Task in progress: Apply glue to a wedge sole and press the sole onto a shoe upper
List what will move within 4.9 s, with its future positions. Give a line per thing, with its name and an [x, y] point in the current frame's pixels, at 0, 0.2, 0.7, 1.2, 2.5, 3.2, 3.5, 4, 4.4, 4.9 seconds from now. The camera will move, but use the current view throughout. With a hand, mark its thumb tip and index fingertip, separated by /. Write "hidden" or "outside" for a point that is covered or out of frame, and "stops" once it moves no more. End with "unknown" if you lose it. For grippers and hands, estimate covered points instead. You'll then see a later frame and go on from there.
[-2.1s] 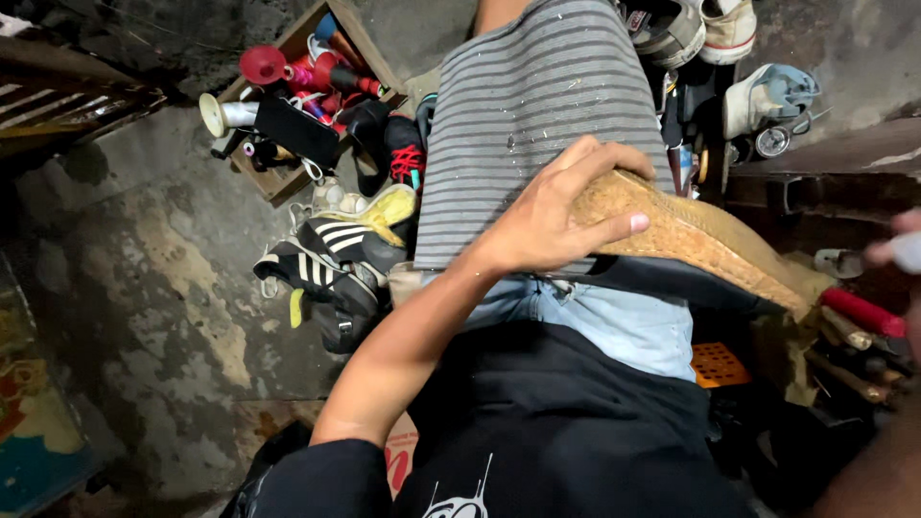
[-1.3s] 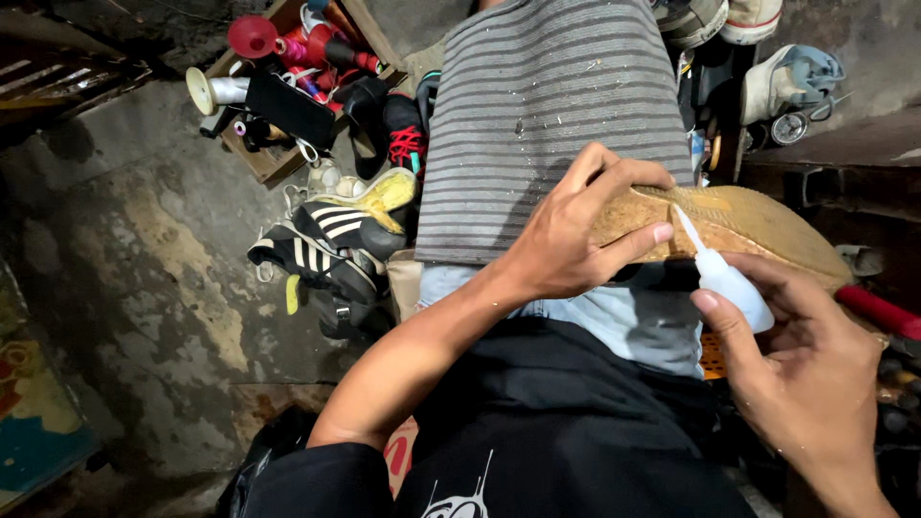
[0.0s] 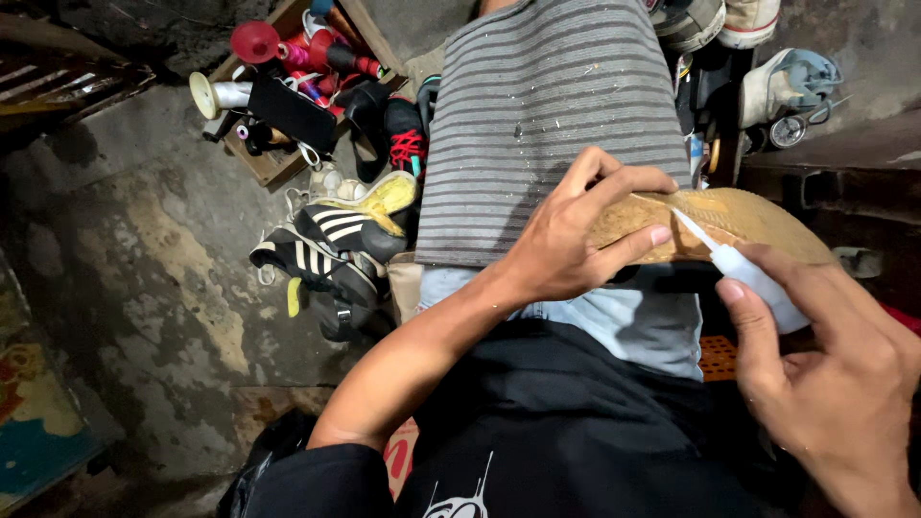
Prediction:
cork wedge shoe with black upper: [705, 232] [704, 232] [705, 234] [709, 231] [713, 230] [643, 223] [616, 243] [626, 243] stops
white glue bottle with nozzle: [754, 282] [786, 286] [815, 275] [802, 278] [788, 284] [799, 294] [732, 290] [728, 286] [735, 293] [749, 294]
left hand: [663, 237]/[670, 184] [663, 233]/[673, 190] [665, 226]/[672, 192] [663, 231]/[671, 186] [673, 235]/[667, 187] [596, 262]/[581, 192] [587, 274]/[570, 205] [598, 278]/[585, 206] [602, 282]/[590, 210] [604, 281]/[593, 213]
right hand: [739, 279]/[745, 251] [760, 287]/[773, 258] [808, 283]/[826, 252] [780, 283]/[810, 248] [766, 277]/[797, 258] [786, 299]/[816, 266] [718, 287]/[755, 262] [706, 280]/[740, 260] [708, 284]/[747, 267] [726, 283]/[762, 270]

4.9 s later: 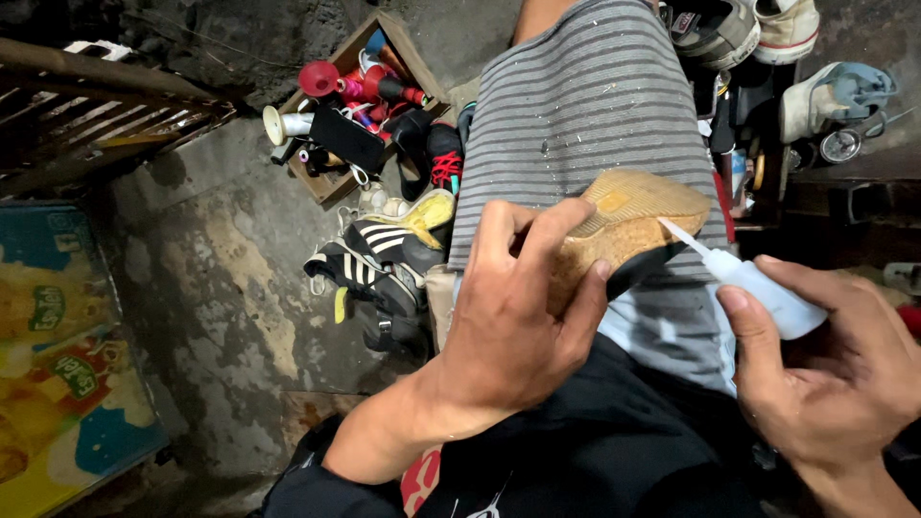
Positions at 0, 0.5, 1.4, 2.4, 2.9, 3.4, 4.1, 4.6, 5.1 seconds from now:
cork wedge shoe with black upper: [625, 232] [626, 233] [617, 211] [620, 213] [619, 207] [613, 212] [615, 211] [613, 204] [609, 206]
white glue bottle with nozzle: [760, 291] [779, 293] [769, 210] [761, 215] [767, 214] [778, 215] [785, 221] [775, 217] [787, 216]
left hand: [601, 267]/[587, 204] [601, 266]/[587, 203] [601, 220]/[589, 160] [616, 224]/[608, 160] [618, 220]/[611, 155] [609, 214]/[601, 154] [607, 222]/[597, 157] [609, 217]/[597, 158] [570, 215]/[563, 165]
right hand: [736, 280]/[771, 267] [759, 283]/[794, 270] [654, 224]/[737, 227] [657, 230]/[734, 236] [662, 221]/[741, 233] [672, 217]/[746, 236] [678, 218]/[746, 243] [675, 216]/[748, 233] [688, 229]/[759, 237]

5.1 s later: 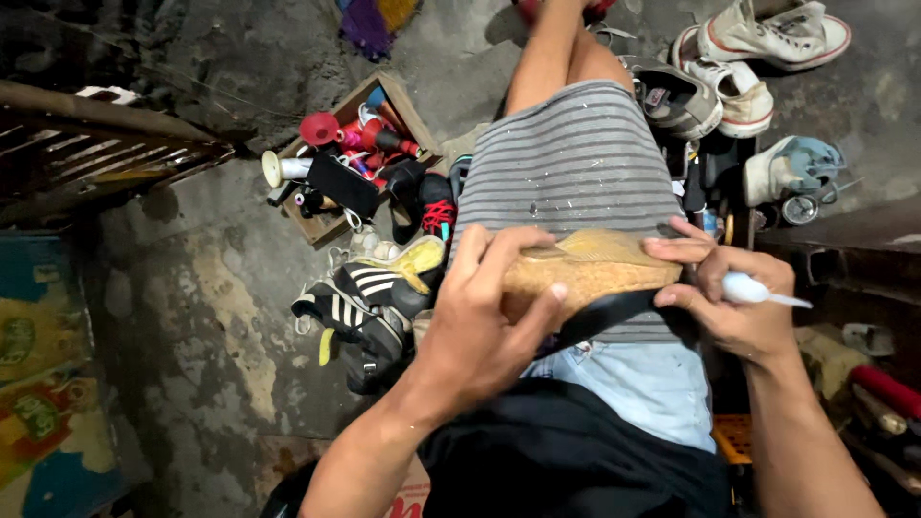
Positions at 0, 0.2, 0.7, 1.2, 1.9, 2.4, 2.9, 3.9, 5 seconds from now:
cork wedge shoe with black upper: [589, 275] [564, 279] [561, 281] [559, 283] [560, 284] [561, 284] [559, 284] [548, 276] [553, 272]
white glue bottle with nozzle: [747, 289] [789, 269] [733, 310] [716, 326] [723, 325] [729, 325] [727, 323] [709, 268] [711, 267]
left hand: [553, 287]/[547, 241] [523, 285]/[513, 246] [508, 290]/[496, 256] [510, 296]/[496, 260] [510, 298]/[496, 262] [509, 297]/[495, 262] [502, 295]/[490, 261] [479, 278]/[469, 250] [592, 276]/[610, 255]
right hand: [661, 295]/[724, 307] [728, 281]/[764, 281] [725, 322]/[728, 271] [700, 319]/[717, 298] [706, 317]/[722, 299] [712, 314]/[726, 298] [708, 314]/[724, 299] [630, 295]/[690, 272] [623, 287]/[688, 275]

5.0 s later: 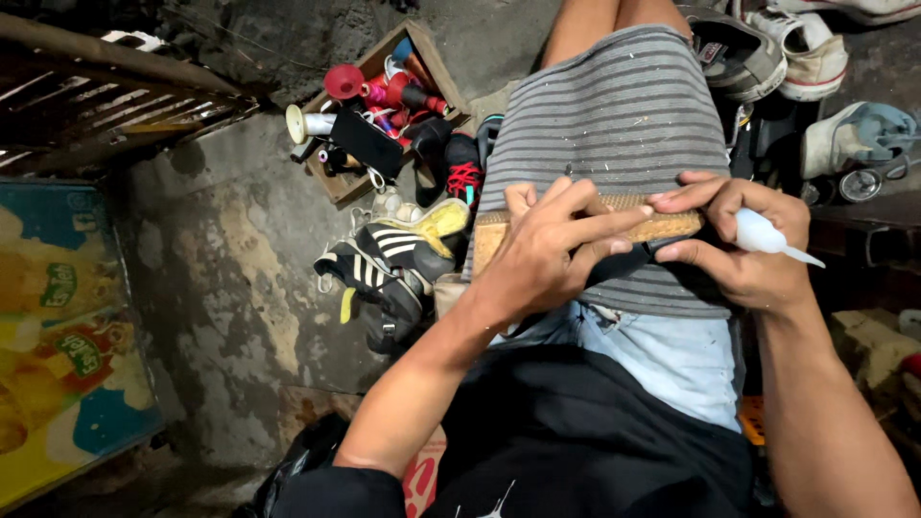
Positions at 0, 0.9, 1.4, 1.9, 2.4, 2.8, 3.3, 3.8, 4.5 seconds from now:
cork wedge shoe with black upper: [583, 233] [588, 234] [589, 234] [573, 266] [566, 295] [641, 263] [736, 275] [704, 320] [703, 297]
white glue bottle with nozzle: [761, 233] [766, 224] [786, 216] [826, 292] [851, 351] [901, 341] outside outside outside
left hand: [626, 239]/[647, 217] [639, 241]/[680, 215] [683, 245]/[703, 201] [716, 286]/[734, 266] [746, 346]/[748, 323] [666, 307]/[724, 288] [723, 365]/[724, 279] [757, 362]/[773, 320] [804, 338]/[810, 316]
right hand: [658, 252]/[734, 242] [664, 245]/[739, 236] [695, 239]/[755, 225] [704, 287]/[770, 287] [713, 331]/[794, 349] [754, 329]/[835, 331] [737, 361]/[873, 412] outside outside

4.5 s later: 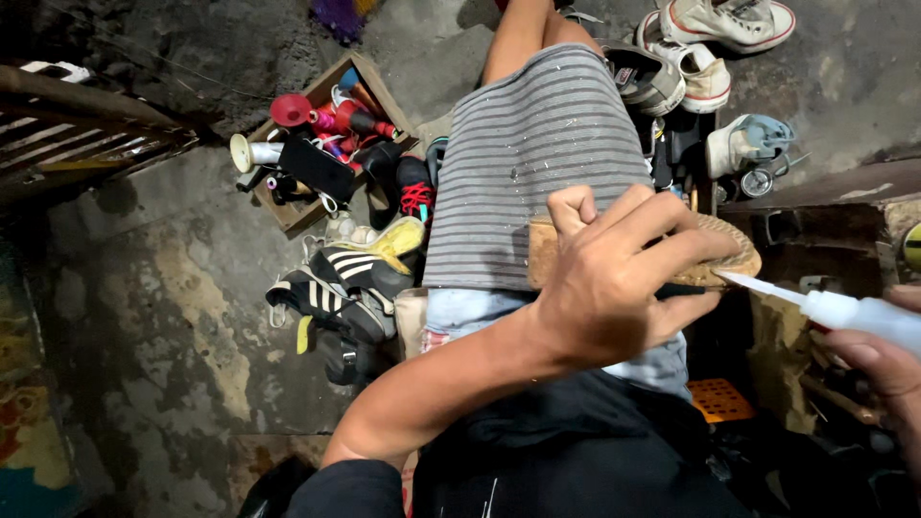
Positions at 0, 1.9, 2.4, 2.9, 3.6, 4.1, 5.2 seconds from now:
cork wedge shoe with black upper: [648, 253] [700, 246] [694, 242] [663, 245] [636, 252] [588, 252] [573, 254]
white glue bottle with nozzle: [859, 315] hidden hidden [823, 332] [801, 308] [764, 313] [740, 281]
left hand: [731, 278]/[732, 252] [671, 271]/[722, 269] [658, 265]/[705, 265] [612, 265]/[650, 273] [586, 280]/[608, 281] [539, 287]/[552, 279] [496, 290]/[541, 282]

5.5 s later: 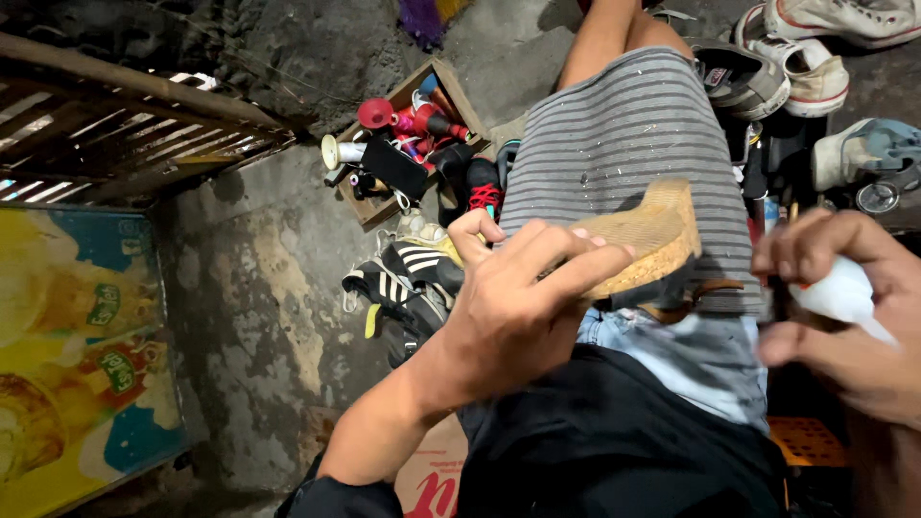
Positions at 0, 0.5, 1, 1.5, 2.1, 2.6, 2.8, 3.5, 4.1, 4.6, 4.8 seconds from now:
cork wedge shoe with black upper: [635, 249] [655, 241] [650, 244] [648, 240] [638, 249] [666, 247] [670, 251] [660, 248] stops
white glue bottle with nozzle: [836, 292] [807, 275] [810, 266] [798, 255] [766, 268] [826, 324] [799, 342] [801, 329] [778, 332] [786, 337] [795, 329]
left hand: [582, 265]/[629, 257] [598, 250]/[660, 241] [582, 258]/[672, 236] [553, 258]/[651, 245] [652, 297]/[643, 234] [673, 305]/[653, 254] [677, 310]/[662, 260] [650, 307]/[637, 259] [647, 309]/[634, 263] stops
right hand: [789, 328]/[816, 275] [667, 284]/[767, 281] [668, 288]/[776, 276] [665, 289]/[762, 262] [649, 290]/[743, 271] [819, 328]/[822, 291] [771, 337]/[796, 307] [763, 326]/[788, 297] [740, 330]/[761, 298] [747, 322]/[771, 300] [758, 322]/[779, 295]

